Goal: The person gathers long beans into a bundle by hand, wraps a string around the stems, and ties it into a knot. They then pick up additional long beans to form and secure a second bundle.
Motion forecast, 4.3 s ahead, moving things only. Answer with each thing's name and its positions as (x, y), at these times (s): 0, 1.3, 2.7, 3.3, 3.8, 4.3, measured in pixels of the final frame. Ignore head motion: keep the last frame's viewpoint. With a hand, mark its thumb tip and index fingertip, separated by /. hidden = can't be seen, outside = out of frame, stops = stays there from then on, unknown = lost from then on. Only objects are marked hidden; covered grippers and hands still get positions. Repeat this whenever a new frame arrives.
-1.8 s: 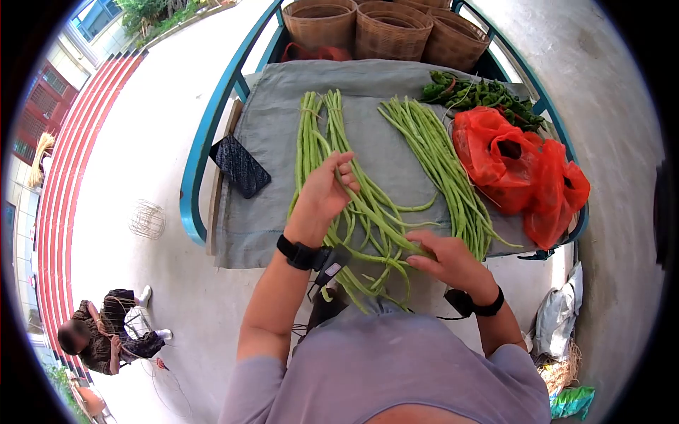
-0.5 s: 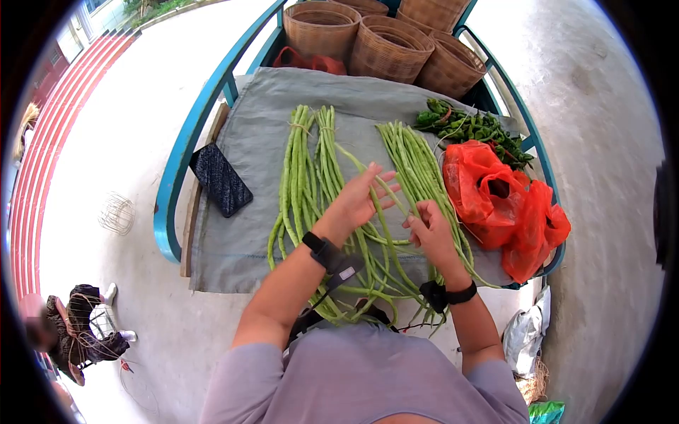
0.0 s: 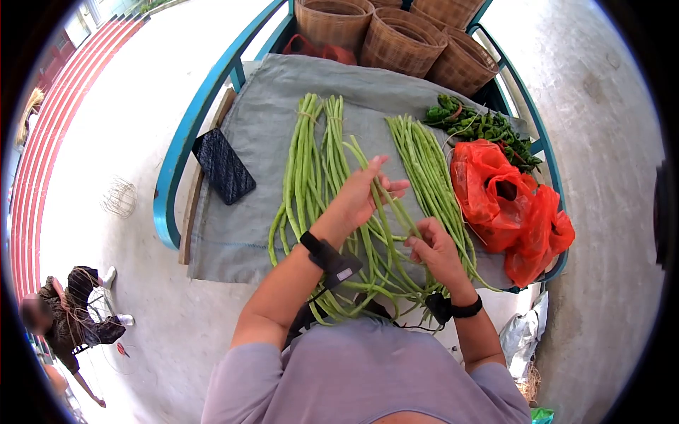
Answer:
left hand: (374, 159)/(391, 161) (371, 164)/(388, 169) (369, 164)/(382, 166) (357, 170)/(365, 173) (356, 173)/(365, 173) (361, 171)/(371, 167)
right hand: (411, 240)/(414, 234) (401, 182)/(398, 169) (398, 222)/(397, 214) (410, 178)/(418, 174) (404, 188)/(412, 183) (406, 207)/(403, 209)

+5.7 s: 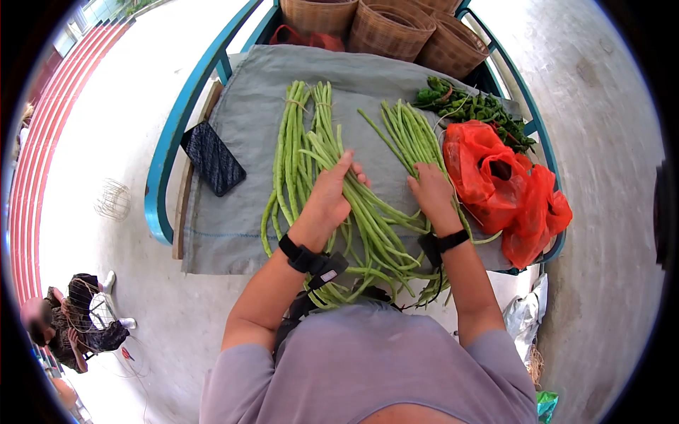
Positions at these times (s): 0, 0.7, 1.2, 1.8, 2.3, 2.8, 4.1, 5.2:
bunch of long green beans: (363, 207) (361, 201) (362, 197) (364, 199) (365, 205) (365, 205) (363, 202) (381, 197)
left hand: (346, 152)/(352, 155) (344, 156)/(352, 157) (340, 156)/(353, 155) (347, 154)/(355, 158) (345, 151)/(350, 162) (354, 154)/(355, 162) (351, 152)/(366, 157) (368, 148)/(371, 155)
right hand: (411, 177)/(418, 170) (403, 178)/(401, 174) (403, 206)/(401, 195) (412, 193)/(412, 183) (397, 197)/(396, 185) (403, 159)/(411, 150) (393, 200)/(394, 190) (381, 224)/(391, 185)

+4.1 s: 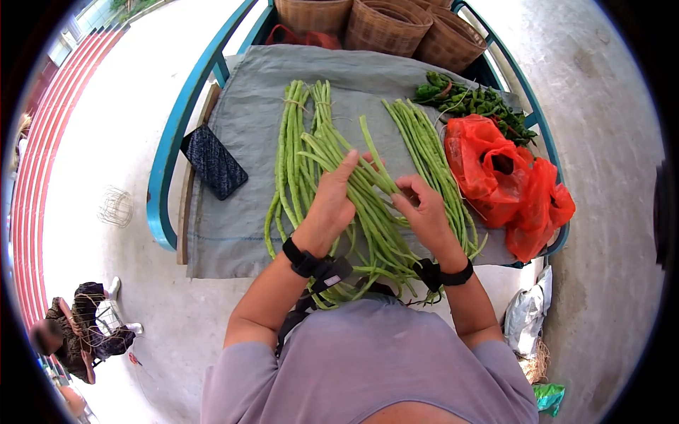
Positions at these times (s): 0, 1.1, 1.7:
bunch of long green beans: (366, 201) (384, 196) (377, 200)
left hand: (352, 152)/(368, 156) (369, 147)/(373, 154) (365, 144)/(370, 150)
right hand: (396, 198)/(397, 188) (385, 223)/(394, 184) (414, 176)/(422, 170)

